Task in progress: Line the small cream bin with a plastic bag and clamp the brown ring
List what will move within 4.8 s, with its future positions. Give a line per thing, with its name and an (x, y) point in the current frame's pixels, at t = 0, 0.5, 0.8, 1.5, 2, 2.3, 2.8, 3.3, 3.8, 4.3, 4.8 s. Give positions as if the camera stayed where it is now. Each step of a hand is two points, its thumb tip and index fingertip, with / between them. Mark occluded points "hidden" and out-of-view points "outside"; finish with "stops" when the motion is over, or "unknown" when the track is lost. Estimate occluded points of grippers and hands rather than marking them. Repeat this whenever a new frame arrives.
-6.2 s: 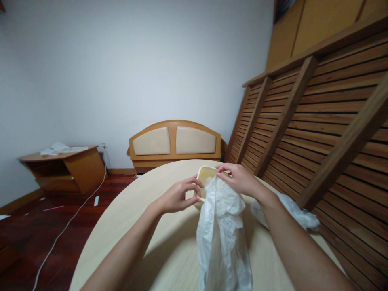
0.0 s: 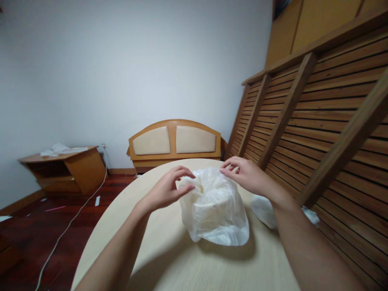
small cream bin: (210, 202) (209, 200) (208, 199) (201, 191) (193, 188) (190, 191) (189, 188) (191, 187) (194, 187) (201, 192) (209, 207)
white plastic bag: (213, 207) (214, 212) (215, 208) (206, 195) (195, 183) (193, 183) (192, 181) (193, 182) (198, 190) (204, 197) (215, 221)
left hand: (194, 188)/(196, 181) (205, 208)/(206, 210) (198, 204)/(198, 207) (196, 193)/(196, 191) (192, 184)/(192, 183) (190, 184)/(190, 182) (189, 182)/(189, 180) (188, 181)/(187, 180) (193, 186)/(193, 185) (199, 198)/(204, 196) (209, 218)/(214, 217)
right hand: (220, 170)/(220, 171) (222, 180)/(222, 178) (222, 168)/(221, 167) (216, 183)/(216, 185) (195, 210)/(195, 205) (197, 205)/(194, 205) (196, 203)/(195, 205) (202, 208)/(200, 211) (209, 178)/(206, 177) (216, 172)/(216, 165) (212, 180)/(210, 173)

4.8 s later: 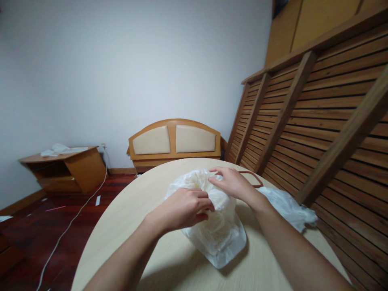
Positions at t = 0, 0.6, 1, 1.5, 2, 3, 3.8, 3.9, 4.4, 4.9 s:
white plastic bag: (212, 218) (209, 220) (206, 216) (206, 222) (201, 218) (202, 223) (203, 217) (203, 217) (207, 211) (205, 216)
left hand: (206, 215)/(211, 214) (189, 179)/(189, 177) (183, 171)/(181, 173) (188, 177)/(187, 179) (189, 181)/(188, 182) (184, 176)/(182, 180) (187, 174)/(188, 173) (189, 176)/(190, 176) (179, 175)/(180, 175) (200, 194)/(200, 188)
right hand: (210, 178)/(208, 171) (208, 178)/(207, 178) (212, 169)/(209, 168) (212, 179)/(213, 179) (205, 186)/(197, 168) (214, 192)/(213, 189) (219, 196)/(215, 191) (215, 200)/(210, 195) (239, 198)/(230, 197) (220, 203)/(217, 203)

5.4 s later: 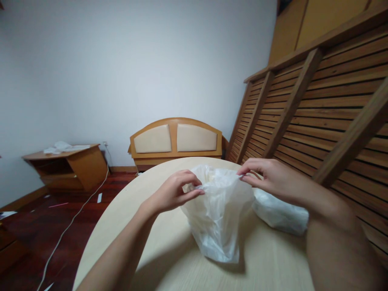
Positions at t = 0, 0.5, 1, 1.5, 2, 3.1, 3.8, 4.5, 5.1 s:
white plastic bag: (217, 210) (211, 223) (211, 221) (209, 224) (212, 220) (212, 229) (212, 208) (208, 223) (208, 223)
left hand: (205, 194)/(201, 193) (206, 202)/(209, 197) (201, 183)/(202, 183) (195, 176)/(189, 180) (189, 172)/(185, 172) (191, 187)/(187, 189) (192, 179)/(189, 165) (187, 179)/(187, 182) (190, 177)/(189, 181)
right hand: (239, 180)/(236, 178) (230, 203)/(226, 199) (228, 187)/(234, 192) (222, 186)/(223, 186) (230, 171)/(227, 170) (221, 190)/(220, 189) (221, 174)/(214, 164) (216, 183)/(217, 176) (212, 175)/(217, 184)

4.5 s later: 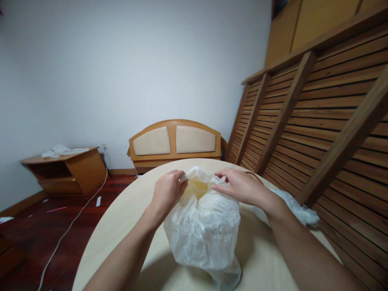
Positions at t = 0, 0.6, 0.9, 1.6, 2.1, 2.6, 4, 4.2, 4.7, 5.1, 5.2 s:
white plastic bag: (204, 225) (204, 225) (203, 223) (203, 224) (205, 229) (205, 233) (206, 233) (208, 230) (208, 221) stops
left hand: (184, 181)/(184, 185) (186, 180)/(186, 183) (186, 179)/(185, 182) (187, 180)/(184, 183) (189, 184)/(188, 186) (193, 177)/(191, 180) (185, 179)/(186, 178) (182, 177)/(183, 176) stops
right hand: (212, 185)/(213, 178) (208, 177)/(213, 186) (213, 174)/(220, 187) (217, 176)/(220, 182) (210, 179)/(206, 173) (208, 181)/(203, 175) (208, 186)/(203, 177) (209, 184)/(204, 180) (207, 185)/(204, 173) (211, 187)/(204, 172) (209, 188)/(204, 173)

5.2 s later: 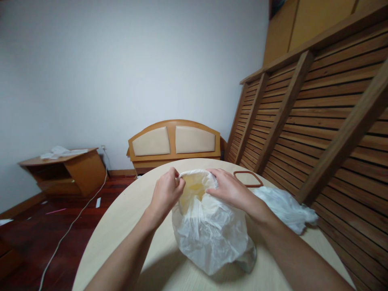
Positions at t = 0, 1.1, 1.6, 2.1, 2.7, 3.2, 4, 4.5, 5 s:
small cream bin: (194, 195) (193, 201) (193, 199) (195, 199) (192, 204) (187, 208) stops
white plastic bag: (210, 222) (212, 230) (210, 222) (212, 220) (209, 221) (200, 219) (200, 225) stops
left hand: (180, 178)/(179, 179) (190, 180)/(192, 180) (182, 177)/(182, 177) (186, 181)/(185, 175) (186, 182)/(186, 184) (175, 187)/(172, 197) (181, 189)/(175, 193) (184, 185)/(183, 187) (181, 188)/(179, 186)
right hand: (208, 188)/(203, 173) (204, 184)/(201, 175) (203, 187)/(206, 192) (208, 184)/(212, 192) (204, 197)/(202, 170) (205, 187)/(208, 192) (214, 188)/(218, 194) (203, 183)/(202, 186) (207, 184)/(200, 181)

